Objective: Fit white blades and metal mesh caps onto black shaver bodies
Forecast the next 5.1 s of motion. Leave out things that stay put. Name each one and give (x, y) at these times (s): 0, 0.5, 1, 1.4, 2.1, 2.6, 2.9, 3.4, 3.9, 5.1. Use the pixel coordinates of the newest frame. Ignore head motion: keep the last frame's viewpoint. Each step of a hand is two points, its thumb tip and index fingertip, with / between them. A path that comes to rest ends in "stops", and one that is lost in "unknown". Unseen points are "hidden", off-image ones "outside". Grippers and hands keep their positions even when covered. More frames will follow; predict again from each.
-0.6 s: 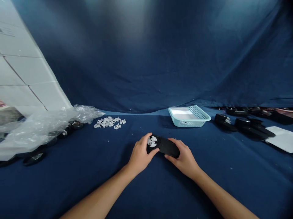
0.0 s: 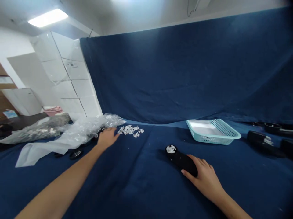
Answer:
metal mesh cap with black rim: hidden hidden (153, 139) (170, 147) (171, 148) (172, 148) (172, 147) (172, 150) (171, 152) (169, 149)
left hand: (121, 134)/(118, 130) (98, 135)/(95, 133) (158, 144)/(158, 135) (174, 155)/(176, 146) (174, 157)/(177, 146) (176, 156)/(177, 145) (179, 154)/(172, 148) (175, 157)/(180, 148) (170, 160)/(181, 152) (174, 160)/(173, 148)

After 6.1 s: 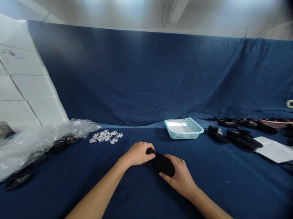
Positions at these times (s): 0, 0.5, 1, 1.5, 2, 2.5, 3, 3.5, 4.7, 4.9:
left hand: (155, 155)/(155, 151) (148, 164)/(158, 151) (152, 163)/(158, 152) (152, 163)/(157, 148) (156, 162)/(156, 145) (154, 162)/(156, 150) (151, 162)/(157, 152) (153, 160)/(156, 146) (158, 156)/(156, 146) (158, 152)/(156, 152)

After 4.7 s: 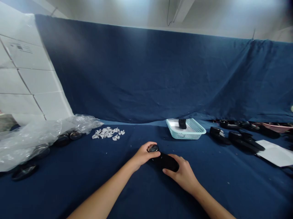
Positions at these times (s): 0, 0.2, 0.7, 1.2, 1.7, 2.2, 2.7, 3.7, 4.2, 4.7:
black shaver body: (165, 162) (164, 164) (165, 164) (165, 166) (167, 163) (166, 165) (166, 163) (170, 156) stops
metal mesh cap with black rim: (153, 148) (152, 149) (153, 150) (152, 152) (153, 150) (153, 151) (153, 150) (160, 148) (163, 157) (160, 156)
left hand: (161, 154)/(159, 145) (160, 150)/(158, 150) (159, 157)/(161, 142) (157, 163)/(161, 149) (160, 158)/(160, 147) (159, 160)/(160, 149) (160, 154)/(159, 146) (164, 159)/(162, 146) (162, 165)/(165, 148) (164, 164)/(163, 146)
right hand: (166, 168)/(167, 156) (165, 172)/(166, 159) (169, 172)/(167, 160) (169, 176)/(165, 162) (168, 173)/(168, 158) (167, 174)/(166, 160) (166, 171)/(167, 159) (176, 154)/(178, 149) (178, 154)/(179, 152) (177, 152)/(178, 153)

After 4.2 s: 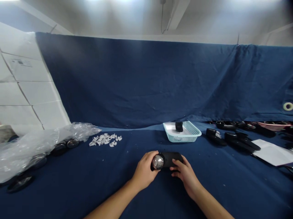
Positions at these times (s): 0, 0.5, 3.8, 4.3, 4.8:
white plastic blade: hidden hidden hidden (108, 142) (142, 155)
left hand: (158, 170)/(160, 153) (159, 170)/(159, 151) (102, 151)/(103, 150) (113, 141)/(111, 145) (140, 152)/(140, 155)

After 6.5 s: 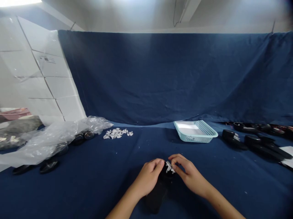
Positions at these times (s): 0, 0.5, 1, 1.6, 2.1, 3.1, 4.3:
black shaver body: (160, 188) (163, 193) (170, 195) stops
white plastic blade: (170, 167) (169, 169) (168, 170) (167, 170) (166, 170) (165, 170) (162, 170)
left hand: (164, 160)/(170, 165) (164, 161)/(169, 168) (172, 182)/(170, 160) (171, 181)/(168, 170) (170, 182)/(165, 170) (170, 180)/(165, 169) (169, 185)/(168, 172)
right hand: (173, 164)/(173, 170) (173, 166)/(173, 172) (172, 168)/(170, 171) (170, 166)/(168, 170) (171, 179)/(168, 170) (171, 178)/(168, 171) (172, 182)/(165, 176)

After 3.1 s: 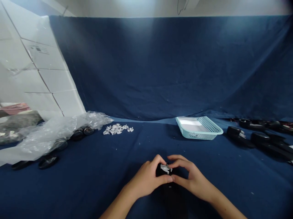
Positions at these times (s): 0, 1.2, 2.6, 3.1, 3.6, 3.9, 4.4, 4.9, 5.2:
black shaver body: (172, 193) (170, 195) (174, 196) (175, 195) (172, 202) (173, 202) (174, 197) (177, 196) (177, 198)
left hand: (172, 179)/(166, 167) (170, 184)/(169, 171) (169, 183)/(170, 175) (170, 185)/(169, 169) (178, 201)/(173, 175) (179, 200)/(174, 178) (175, 191)/(167, 179) (177, 194)/(170, 180) (177, 198)/(169, 180)
right hand: (172, 177)/(169, 169) (173, 181)/(166, 174) (174, 164)/(170, 167) (174, 164)/(171, 168) (171, 176)/(165, 178) (171, 178)/(165, 177) (169, 173)/(166, 160) (171, 166)/(164, 161) (169, 177)/(162, 162)

